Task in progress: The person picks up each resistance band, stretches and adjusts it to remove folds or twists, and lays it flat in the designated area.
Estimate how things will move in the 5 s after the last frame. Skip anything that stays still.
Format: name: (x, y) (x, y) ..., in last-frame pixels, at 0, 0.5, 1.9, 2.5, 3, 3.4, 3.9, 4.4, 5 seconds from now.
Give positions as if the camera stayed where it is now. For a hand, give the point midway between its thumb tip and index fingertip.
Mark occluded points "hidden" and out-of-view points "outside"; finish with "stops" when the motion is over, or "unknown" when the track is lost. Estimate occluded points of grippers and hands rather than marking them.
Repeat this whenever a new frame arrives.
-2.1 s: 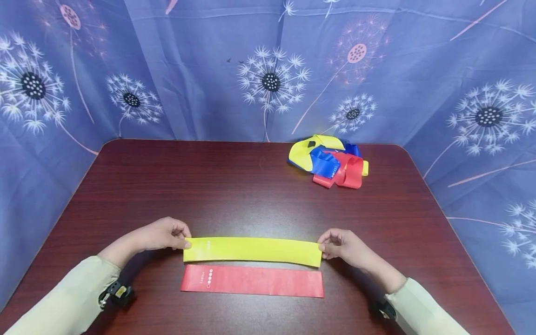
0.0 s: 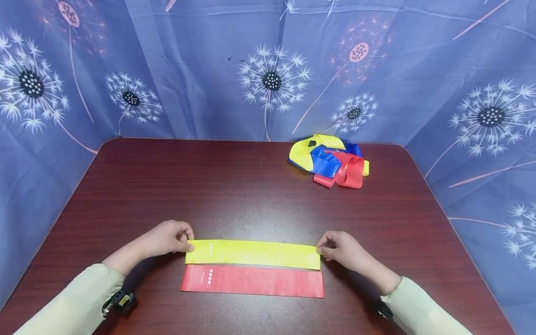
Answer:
left hand: (195, 248) (195, 248) (199, 216) (212, 194) (222, 184) (234, 179) (248, 176) (254, 175) (261, 173)
right hand: (320, 252) (318, 253) (333, 217) (334, 198) (328, 187) (322, 180) (318, 175) (312, 172) (308, 169)

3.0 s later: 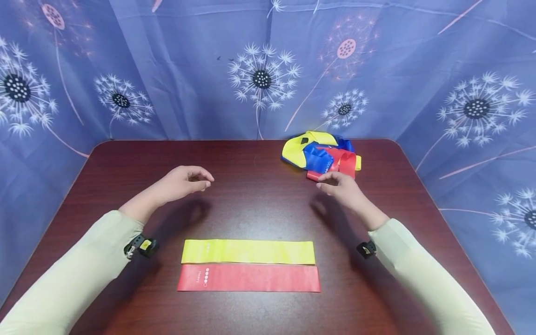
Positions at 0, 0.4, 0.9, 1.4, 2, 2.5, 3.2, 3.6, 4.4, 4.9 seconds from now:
yellow resistance band: (297, 146) (297, 146) (297, 146) (297, 146) (297, 146) (296, 146) (296, 150) (295, 150) (272, 181) (264, 187)
left hand: (215, 184) (227, 178) (241, 174) (247, 173) (254, 171) (263, 170) (271, 165) (276, 160) (274, 169) (258, 172)
right hand: (321, 183) (315, 176) (311, 172) (305, 169) (301, 166) (300, 164) (296, 171) (289, 177) (267, 215) (283, 213)

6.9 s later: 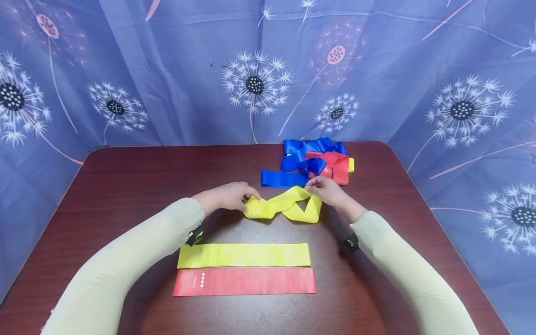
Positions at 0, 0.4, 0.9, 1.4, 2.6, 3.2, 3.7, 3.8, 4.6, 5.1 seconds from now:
yellow resistance band: (283, 203) (279, 202) (269, 199) (268, 199) (260, 198) (259, 196) (260, 194) (261, 195) (252, 198) (250, 197)
left hand: (255, 206) (248, 191) (235, 184) (230, 182) (219, 183) (216, 182) (219, 193) (220, 195) (206, 191) (205, 189)
right hand: (310, 189) (310, 199) (315, 200) (314, 194) (311, 190) (302, 198) (311, 183) (312, 182) (302, 200) (306, 200)

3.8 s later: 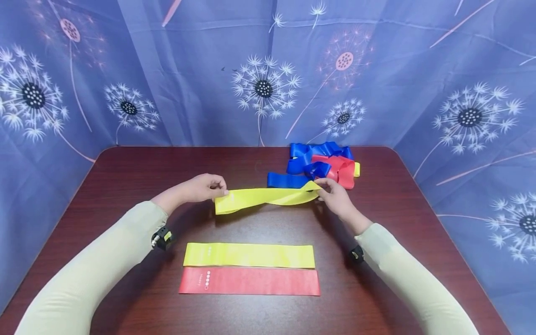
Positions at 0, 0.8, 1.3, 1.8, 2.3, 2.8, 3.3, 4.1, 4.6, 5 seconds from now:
yellow resistance band: (267, 196) (259, 199) (256, 198) (256, 200) (257, 203) (256, 205) (254, 213) (250, 223) (251, 229) (250, 232)
left hand: (227, 195) (213, 191) (213, 189) (211, 191) (210, 192) (207, 198) (205, 205) (201, 215) (201, 223) (200, 227)
right hand: (318, 185) (308, 202) (311, 202) (313, 201) (313, 199) (312, 202) (309, 209) (307, 219) (307, 224) (306, 228)

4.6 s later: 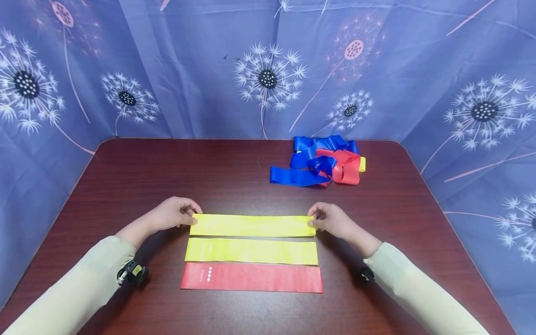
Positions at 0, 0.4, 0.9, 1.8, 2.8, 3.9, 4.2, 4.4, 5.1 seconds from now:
left hand: (202, 218) (201, 223) (200, 225) (201, 227) (202, 228) (204, 214) (208, 210) (210, 208) (226, 195)
right hand: (311, 221) (310, 224) (310, 229) (311, 231) (310, 230) (317, 218) (319, 215) (321, 212) (329, 198)

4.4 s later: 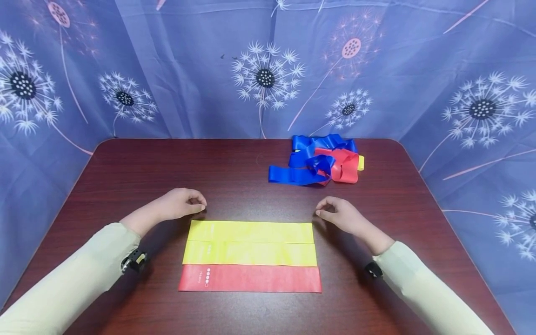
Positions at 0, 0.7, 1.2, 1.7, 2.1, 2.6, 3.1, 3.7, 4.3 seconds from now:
left hand: (208, 207) (224, 195) (239, 186) (253, 177) (262, 176) (269, 175) (273, 177) (274, 173) (264, 166)
right hand: (319, 211) (328, 197) (334, 184) (339, 174) (338, 171) (334, 171) (334, 170) (338, 169) (338, 168)

